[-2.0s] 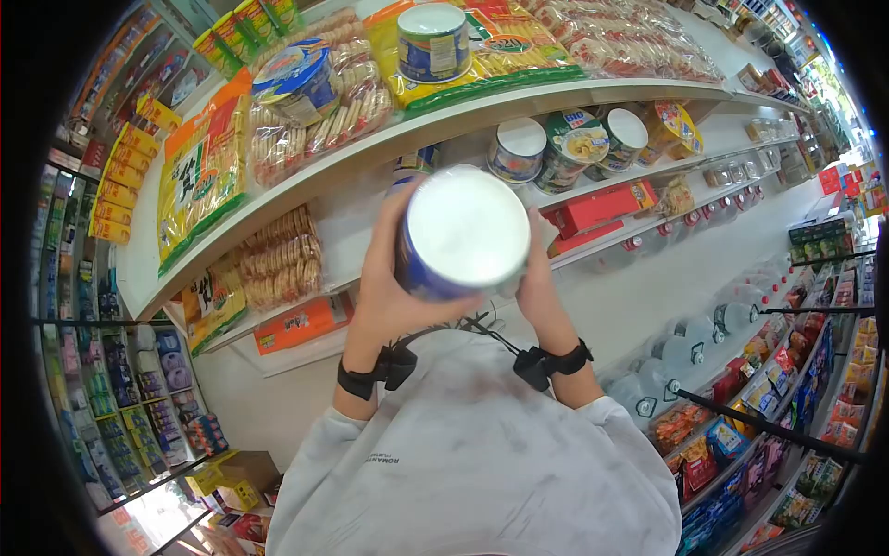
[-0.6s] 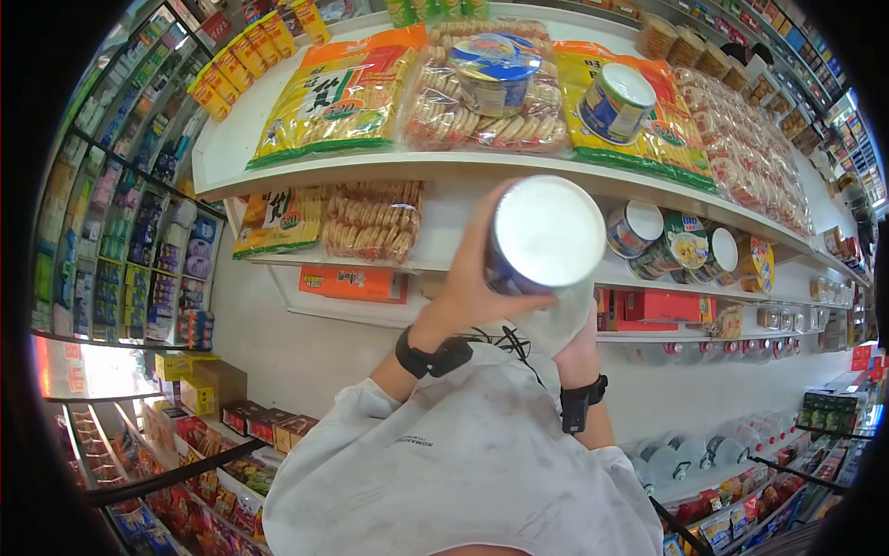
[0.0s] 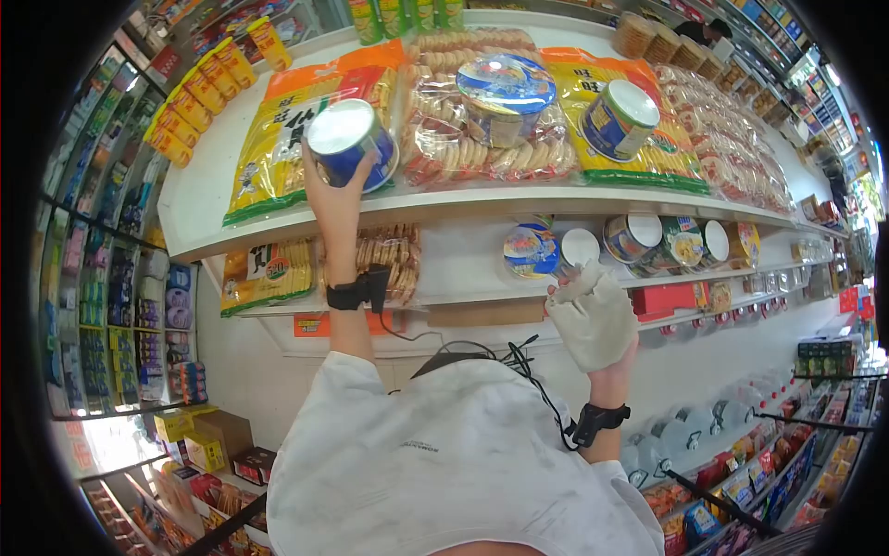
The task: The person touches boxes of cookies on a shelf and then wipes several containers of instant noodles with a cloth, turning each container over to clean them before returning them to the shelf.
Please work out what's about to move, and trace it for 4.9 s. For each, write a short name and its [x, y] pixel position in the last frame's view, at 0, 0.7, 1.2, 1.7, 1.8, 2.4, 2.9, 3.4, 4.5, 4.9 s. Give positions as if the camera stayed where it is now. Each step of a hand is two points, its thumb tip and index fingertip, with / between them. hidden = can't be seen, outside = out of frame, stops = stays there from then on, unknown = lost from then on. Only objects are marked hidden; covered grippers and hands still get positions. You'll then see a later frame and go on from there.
blue instant noodle cup: [531, 250] [537, 250] [601, 308] [673, 371] [690, 380] [719, 423] [709, 355] [721, 356] [706, 341] [675, 325]
pale grey wiping cloth: [593, 318] [644, 383] [656, 337] [705, 385] [714, 382] [751, 411] [694, 398] [712, 406] [692, 390] [652, 382]
left hand: [375, 153]/[308, 137] [541, 282]/[533, 230] [587, 338]/[593, 279] [655, 352]/[658, 320] [686, 404]/[691, 353] [704, 451]/[752, 403] [719, 411]/[743, 329] [726, 414]/[744, 315] [710, 390]/[739, 303] [679, 384]/[703, 269]
right hand: [620, 297]/[605, 283] [668, 378]/[657, 353] [660, 349]/[646, 325] [715, 384]/[701, 357] [717, 394]/[708, 368] [753, 412]/[757, 383] [719, 373]/[715, 347] [748, 385]/[737, 355] [726, 376]/[720, 350] [693, 338]/[674, 311]

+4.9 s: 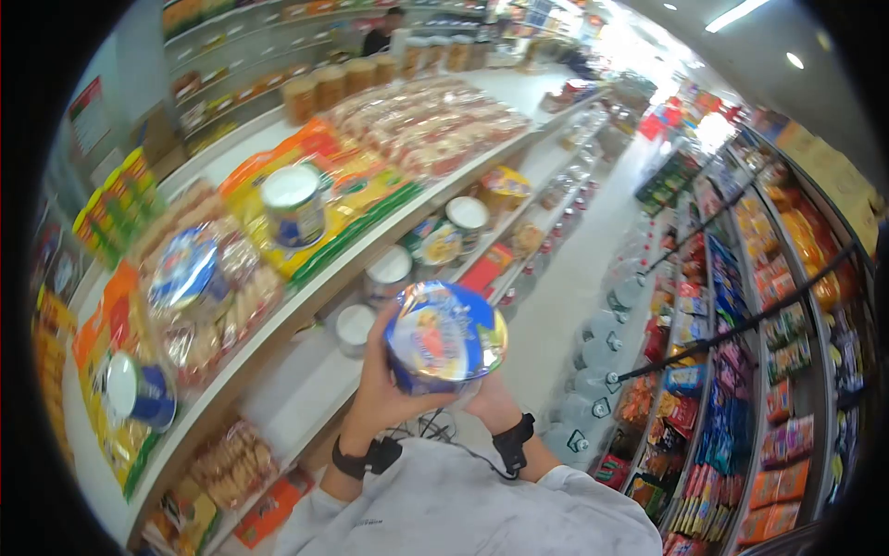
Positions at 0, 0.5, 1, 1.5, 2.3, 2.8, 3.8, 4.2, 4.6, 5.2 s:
blue instant noodle cup: [444, 338] [286, 268] [384, 172] [371, 171] stops
blue instant noodle cup: hidden hidden hidden hidden [310, 315] [309, 362] [349, 350] [493, 316] [551, 324] [556, 326]
pale grey wiping cloth: [469, 393] [445, 358] [462, 313] [496, 285] [507, 312] [429, 354] [408, 335] [540, 307] [583, 329] [585, 313]
left hand: [461, 400]/[395, 297] [312, 309]/[230, 287] [413, 193]/[364, 155] [413, 213]/[383, 190] [321, 314]/[299, 304] [320, 375]/[291, 357] [360, 398]/[305, 350] [493, 359]/[458, 312] [558, 363]/[527, 317] [570, 347]/[521, 325]
right hand: [472, 331]/[437, 325] [460, 326]/[428, 320] [484, 286]/[459, 281] [514, 262]/[492, 257] [529, 287]/[506, 281] [433, 334]/[415, 336] [409, 354]/[391, 335] [550, 311]/[527, 294] [593, 318]/[570, 304] [594, 308]/[570, 298]

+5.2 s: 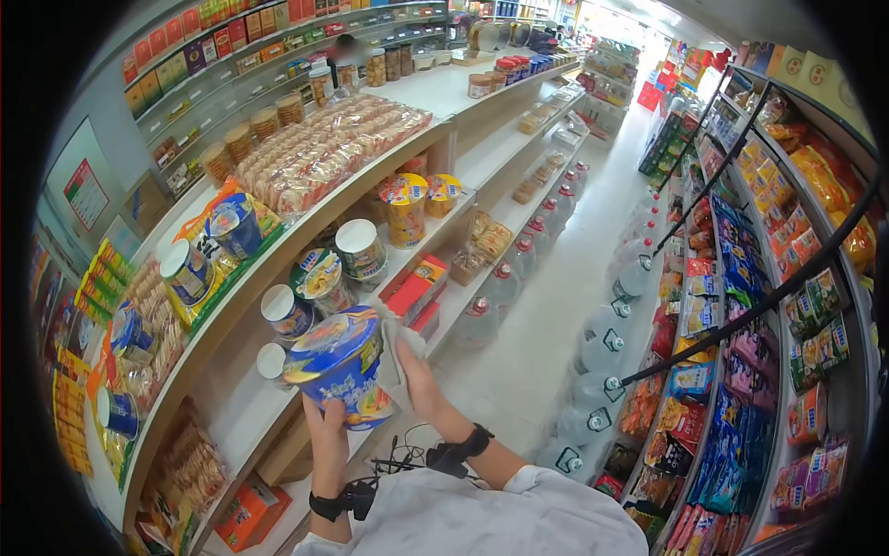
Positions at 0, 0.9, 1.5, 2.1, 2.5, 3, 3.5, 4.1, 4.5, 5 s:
blue instant noodle cup: [342, 367] [203, 433] [178, 427] [175, 417] [129, 422] [91, 452] [106, 440] stops
blue instant noodle cup: [275, 364] [275, 364] [275, 364] [275, 364] [275, 364] [275, 364] [275, 364] [275, 364] [276, 363] [261, 381]
pale grey wiping cloth: [397, 347] [279, 430] [217, 471] [215, 456] [215, 447] [242, 425] [249, 440] [310, 425] [383, 386] [300, 358]
left hand: [336, 395]/[316, 364] [223, 473]/[181, 436] [171, 483]/[140, 416] [155, 477]/[125, 421] [149, 457]/[108, 424] [94, 447]/[91, 465] [110, 447]/[104, 469] [251, 383]/[242, 374] [290, 368]/[261, 351] [262, 386]/[224, 359]
right hand: [398, 342]/[383, 329] [210, 410]/[192, 406] [209, 421]/[189, 415] [209, 404]/[206, 395] [193, 414]/[192, 408] [240, 399]/[226, 393] [249, 417]/[239, 409] [322, 403]/[304, 392] [414, 363]/[394, 355] [297, 355]/[297, 347]

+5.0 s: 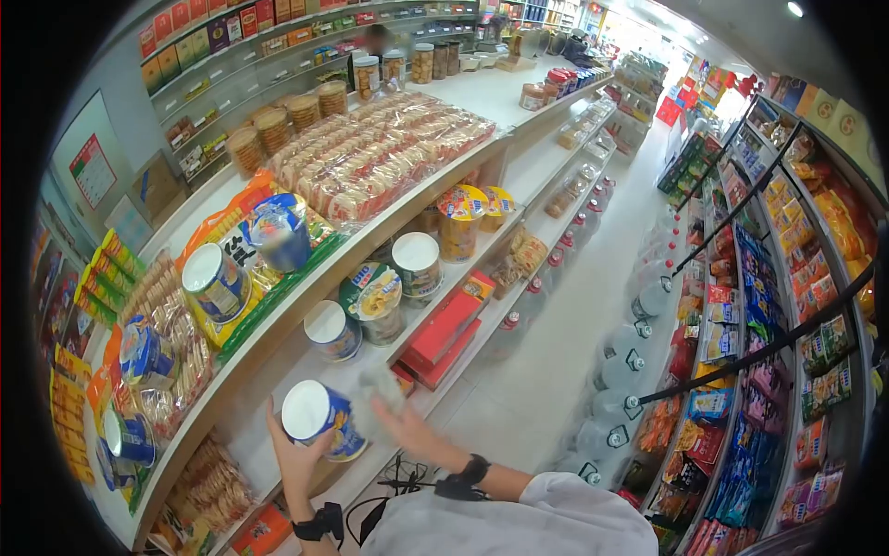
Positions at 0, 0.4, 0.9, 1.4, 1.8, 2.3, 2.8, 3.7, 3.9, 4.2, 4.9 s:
blue instant noodle cup: [322, 421] [322, 436] [306, 422] [292, 413] [282, 423] [231, 451] [271, 452] [490, 462] [434, 422] [437, 396] [263, 205]
pale grey wiping cloth: [376, 400] [367, 403] [353, 401] [345, 424] [325, 405] [214, 489] [326, 448] [542, 474] [552, 465] [559, 430] [519, 384]
left hand: [332, 433]/[275, 397] [314, 463]/[279, 401] [314, 468]/[262, 379] [314, 457]/[250, 380] [267, 468]/[226, 391] [254, 492]/[200, 436] [249, 496]/[204, 437] [475, 487]/[453, 439] [393, 449]/[425, 412] [392, 407]/[422, 378] [288, 198]/[226, 203]
right hand: [377, 398]/[369, 386] [349, 398]/[333, 389] [348, 416]/[345, 378] [333, 431]/[336, 387] [310, 416]/[305, 385] [229, 499]/[196, 462] [313, 455]/[314, 429] [547, 440]/[514, 430] [579, 441]/[552, 440] [581, 412]/[557, 405] [543, 365]/[522, 353]

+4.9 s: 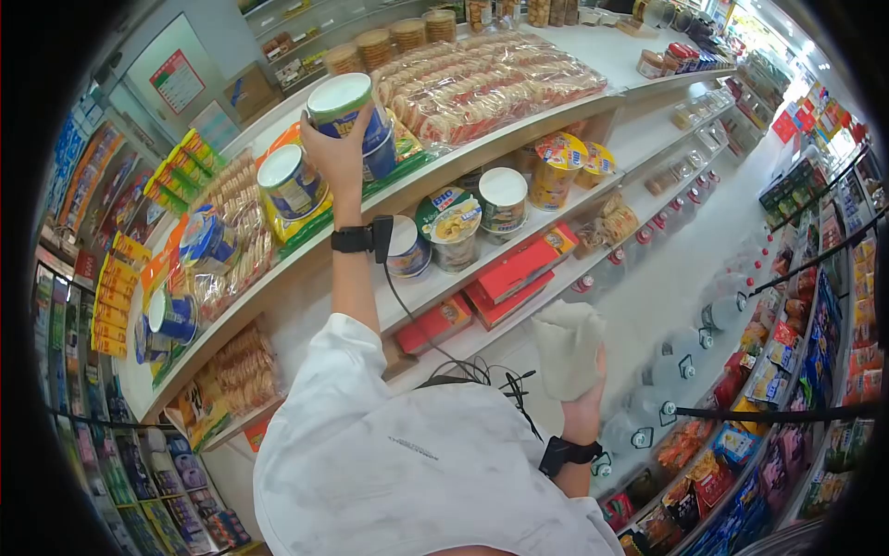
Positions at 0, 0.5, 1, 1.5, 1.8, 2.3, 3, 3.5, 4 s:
blue instant noodle cup: [403, 243] [403, 243] [397, 247] [473, 302] [580, 320] [641, 320] [640, 312] [636, 304] [631, 316]
pale grey wiping cloth: [568, 349] [551, 331] [524, 328] [542, 300] [625, 321] [680, 337] [678, 333] [672, 346] [671, 354]
left hand: [373, 108]/[308, 109] [416, 252]/[413, 253] [408, 255]/[375, 235] [485, 323]/[455, 262] [605, 332]/[589, 272] [671, 359]/[664, 287] [669, 353]/[665, 272] [648, 370]/[645, 268] [631, 367]/[651, 276]
right hand: [598, 338]/[581, 318] [580, 316]/[561, 300] [550, 307]/[528, 297] [552, 301]/[545, 281] [620, 331]/[627, 296] [696, 335]/[687, 311] [691, 331]/[678, 303] [694, 344]/[687, 313] [665, 353]/[682, 312]

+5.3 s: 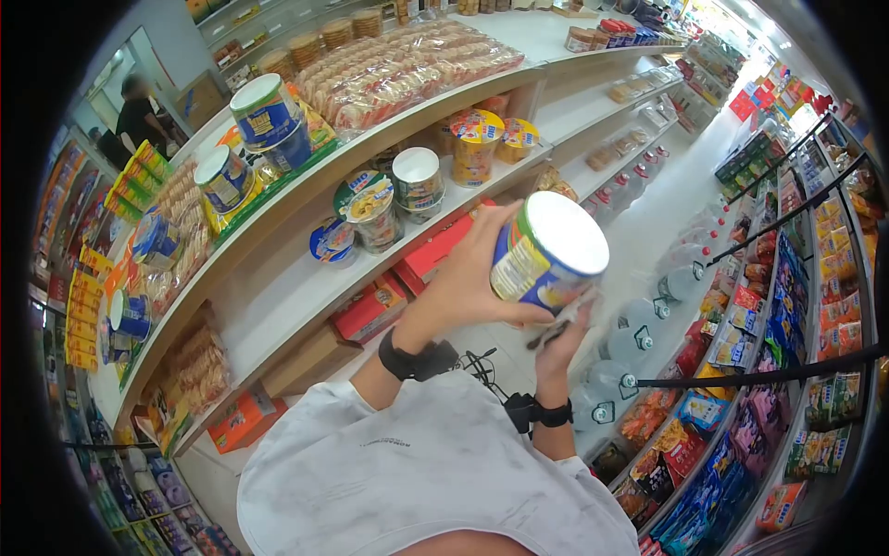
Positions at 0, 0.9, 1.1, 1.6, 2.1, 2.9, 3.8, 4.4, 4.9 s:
blue instant noodle cup: [547, 254] [565, 298] [556, 278] [378, 199] [301, 192] [426, 121] [367, 75] stops
pale grey wiping cloth: [563, 320] [613, 323] [623, 323] [429, 306] [316, 177] [475, 162] [536, 168] [479, 158] [434, 177]
left hand: [542, 311]/[528, 212] [569, 370]/[568, 249] [553, 361]/[522, 227] [383, 253]/[336, 193] [272, 205]/[283, 201] [439, 112]/[407, 103] [392, 186]/[389, 192] [359, 243]/[321, 226] [327, 246]/[312, 242]
right hand: [583, 303]/[575, 278] [595, 312]/[583, 286] [573, 317]/[556, 294] [441, 261]/[403, 264] [310, 192]/[317, 155] [448, 160]/[456, 144] [549, 162]/[532, 161] [462, 160]/[468, 153] [440, 158]/[424, 159]

